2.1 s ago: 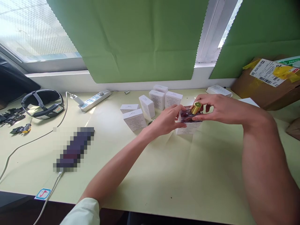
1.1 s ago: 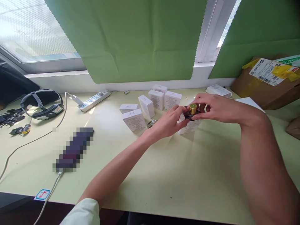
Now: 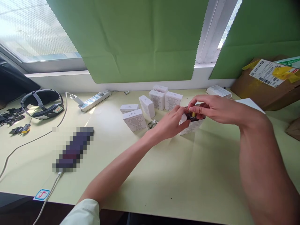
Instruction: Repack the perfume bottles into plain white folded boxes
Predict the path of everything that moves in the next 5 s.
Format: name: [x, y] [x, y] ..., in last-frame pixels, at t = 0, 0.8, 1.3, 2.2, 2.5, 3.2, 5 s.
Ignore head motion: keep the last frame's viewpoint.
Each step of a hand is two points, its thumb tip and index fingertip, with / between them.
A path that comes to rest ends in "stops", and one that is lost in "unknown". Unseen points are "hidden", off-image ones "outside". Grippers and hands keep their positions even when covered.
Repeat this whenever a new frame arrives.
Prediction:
left hand: [191, 121]/[190, 117] [190, 121]/[190, 118] [189, 120]/[187, 119] [191, 114]/[189, 119] [188, 111]/[189, 118] [188, 113]/[190, 116] [190, 115]/[189, 112]
right hand: [188, 110]/[191, 114] [188, 117]/[186, 116] [202, 114]/[200, 117] [194, 112]/[205, 112] [192, 118]/[193, 113] [192, 119]/[190, 113] [191, 120]/[187, 116]

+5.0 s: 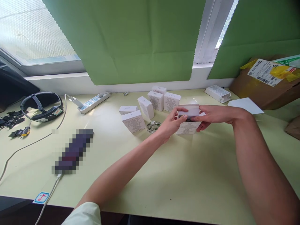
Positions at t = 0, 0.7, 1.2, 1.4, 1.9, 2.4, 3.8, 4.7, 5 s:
left hand: [189, 115]/[188, 113] [186, 117]/[185, 111] [190, 119]/[185, 112] [192, 118]/[189, 110] [186, 117]/[190, 110] [182, 119]/[190, 118] [183, 120]/[188, 120] [185, 124]/[189, 122] [187, 124]/[189, 122]
right hand: [190, 120]/[185, 117] [200, 116]/[194, 118] [193, 122]/[188, 120] [196, 121]/[190, 118] [196, 121]/[188, 117] [195, 122]/[188, 119] [193, 122]/[184, 116] [193, 123]/[184, 117] [191, 119]/[182, 116]

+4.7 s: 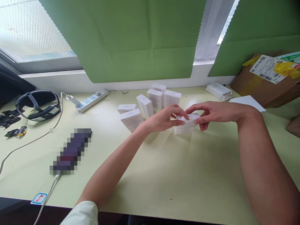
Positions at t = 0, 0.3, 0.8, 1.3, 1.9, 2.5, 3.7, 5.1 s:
small white perfume box: [186, 126] [185, 126] [185, 127] [183, 126] [180, 126] [181, 126] [183, 124] [178, 127]
left hand: [186, 122]/[189, 121] [187, 123]/[190, 121] [188, 120]/[189, 122] [187, 119]/[190, 121] [183, 121]/[190, 123] [189, 121]/[193, 120] [178, 118]/[186, 115] [179, 121]/[181, 116]
right hand: [194, 122]/[184, 115] [191, 118]/[182, 115] [190, 117]/[183, 115] [188, 114]/[183, 114] [184, 113]/[177, 106] [185, 114]/[177, 104] [193, 122]/[183, 113] [183, 119]/[175, 114]

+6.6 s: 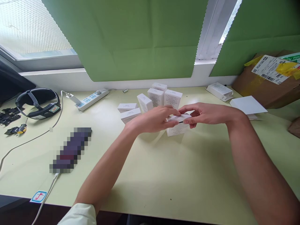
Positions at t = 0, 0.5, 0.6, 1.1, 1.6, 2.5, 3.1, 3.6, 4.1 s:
left hand: [179, 122]/[182, 118] [176, 123]/[183, 119] [175, 123]/[184, 119] [175, 125]/[184, 118] [184, 118]/[188, 115] [186, 121]/[188, 122] [182, 120]/[188, 114] [177, 119]/[180, 117] [176, 121]/[176, 118]

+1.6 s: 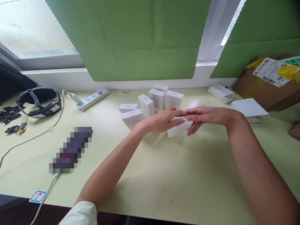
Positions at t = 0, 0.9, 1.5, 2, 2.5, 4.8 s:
small white perfume box: [180, 128] [179, 130] [179, 129] [179, 127] [178, 128] [169, 110]
left hand: [186, 119]/[189, 116] [188, 123]/[189, 123] [183, 122]/[189, 115] [179, 120]/[181, 118] [177, 122]/[177, 119] [149, 93]/[152, 93]
right hand: [187, 119]/[175, 115] [189, 122]/[177, 114] [187, 122]/[175, 115] [187, 120]/[177, 116] [184, 126]/[174, 119] [222, 103]/[222, 98]

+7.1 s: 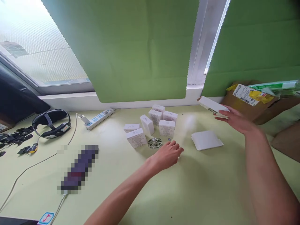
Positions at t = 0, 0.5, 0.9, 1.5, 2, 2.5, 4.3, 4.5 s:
white box with flower picture: [213, 107] [190, 126] [189, 123] [188, 126] [187, 128] [190, 123] [197, 124] [205, 124]
small silver bottle cap: [142, 119] [176, 149] [176, 149] [176, 149] [176, 149] [176, 149] hidden hidden
left hand: [179, 158]/[187, 154] [174, 130]/[177, 121] [173, 127]/[175, 116] [174, 130]/[179, 117] [175, 129]/[180, 119] [181, 142]/[178, 114] unknown
right hand: [219, 111]/[217, 105] [203, 119]/[195, 118] [196, 121]/[195, 104] [195, 120]/[192, 107] [195, 120]/[191, 109] [196, 117]/[193, 107] [198, 125]/[196, 125] [182, 148]/[176, 143]

